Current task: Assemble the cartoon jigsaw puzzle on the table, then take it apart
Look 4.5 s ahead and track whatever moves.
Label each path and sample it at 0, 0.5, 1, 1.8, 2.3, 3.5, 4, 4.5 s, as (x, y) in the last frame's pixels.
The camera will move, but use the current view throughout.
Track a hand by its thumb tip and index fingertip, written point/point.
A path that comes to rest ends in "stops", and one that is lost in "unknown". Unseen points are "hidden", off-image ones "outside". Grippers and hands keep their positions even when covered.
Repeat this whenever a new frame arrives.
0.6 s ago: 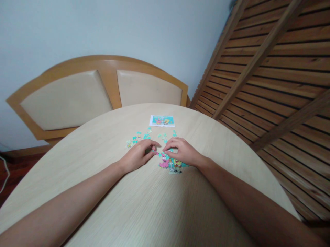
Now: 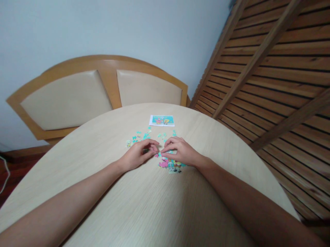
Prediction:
left hand: (156, 152)/(159, 146) (156, 152)/(160, 147) (161, 154)/(163, 152) (161, 154)/(163, 154) (160, 162)/(163, 156) (149, 144)/(150, 144) (140, 139)/(141, 138) (143, 140)/(143, 140)

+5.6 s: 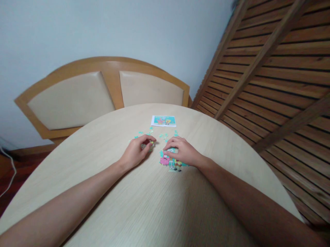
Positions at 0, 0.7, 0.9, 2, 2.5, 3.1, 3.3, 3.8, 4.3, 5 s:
pale patterned jigsaw piece: (154, 144) (161, 152) (162, 151) (162, 163) stops
left hand: (152, 143)/(155, 142) (162, 152)/(160, 149) (163, 152)/(160, 149) (164, 159)/(167, 160) (163, 167)/(163, 161) (162, 165)/(160, 160) (162, 165)/(165, 158) (161, 165)/(164, 165) (161, 164)/(163, 165) (146, 144)/(147, 141)
right hand: (164, 154)/(164, 152) (161, 155)/(163, 154) (163, 152)/(164, 153) (169, 144)/(167, 147) stops

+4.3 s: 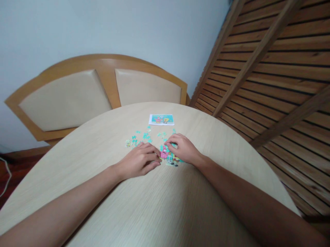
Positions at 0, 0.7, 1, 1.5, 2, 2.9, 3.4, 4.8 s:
turquoise and pink jigsaw piece: hidden hidden hidden (142, 141) (142, 143) (156, 151) stops
left hand: (160, 164)/(161, 164) (144, 144)/(145, 141) (142, 144)/(144, 141) (142, 143)/(145, 139) (141, 142)/(146, 139) (157, 152)/(157, 149) (157, 152)/(158, 148) (153, 148)/(154, 147)

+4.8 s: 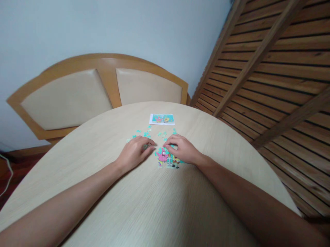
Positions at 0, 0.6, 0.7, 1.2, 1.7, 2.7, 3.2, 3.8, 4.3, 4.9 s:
yellow-green jigsaw piece: (129, 144) (129, 144) (129, 144) (128, 143) (125, 143) (162, 157) (162, 160) (162, 160) (161, 160) hidden
left hand: (154, 147)/(155, 146) (126, 138)/(126, 138) (125, 141)/(125, 140) (128, 145)/(130, 144) (128, 147)/(131, 147) (162, 155)/(166, 156) (162, 158)/(164, 161) (162, 159)/(164, 161) (159, 152)/(160, 150) (160, 158)/(164, 148)
right hand: (166, 146)/(164, 148) (176, 134)/(172, 135) (178, 133)/(174, 132) (172, 137)/(169, 137) (165, 152)/(161, 151) (167, 144)/(161, 148) stops

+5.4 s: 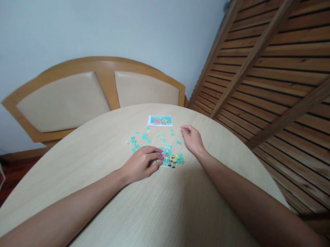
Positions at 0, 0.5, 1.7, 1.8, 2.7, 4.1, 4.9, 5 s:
partly assembled cartoon puzzle: (170, 158) (171, 159) (161, 149) (158, 149) (155, 145) (155, 146) stops
left hand: (161, 163)/(165, 160) (163, 166)/(167, 163) (157, 157)/(160, 155) (156, 156)/(158, 153) (154, 154)/(157, 146) (154, 154)/(157, 146) (155, 155)/(159, 147) (155, 155)/(160, 147)
right hand: (183, 129)/(180, 128) (170, 139)/(168, 135) (171, 141)/(167, 138) (171, 141)/(166, 139) (169, 151)/(161, 149) (167, 154)/(165, 150) (165, 153)/(163, 151) (165, 153)/(163, 152)

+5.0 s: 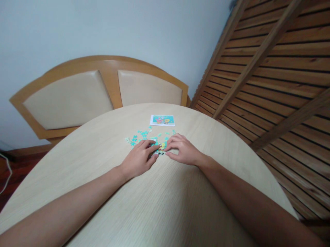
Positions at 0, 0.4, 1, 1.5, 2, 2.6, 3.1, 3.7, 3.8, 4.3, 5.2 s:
partly assembled cartoon puzzle: (159, 147) (160, 147) (170, 167) (167, 168) stops
turquoise jigsaw piece: hidden hidden (136, 153) (136, 153) (136, 153) (144, 148) (144, 149) (158, 148) (158, 149) (161, 153) (159, 154)
left hand: (157, 154)/(161, 147) (158, 156)/(163, 149) (165, 171)/(174, 168) (134, 138)/(136, 131) (140, 144)/(141, 137) (145, 151)/(146, 149) (145, 152)/(145, 149) (157, 146)/(157, 147) (157, 147)/(156, 148) (159, 151)/(158, 154) (159, 154)/(157, 155)
right hand: (167, 152)/(165, 152) (174, 137)/(171, 137) (177, 137)/(173, 133) (177, 138)/(173, 133) (178, 138)/(174, 133) (177, 138)/(174, 133) (170, 142)/(167, 140) (164, 157)/(162, 155) (164, 156)/(162, 154) stops

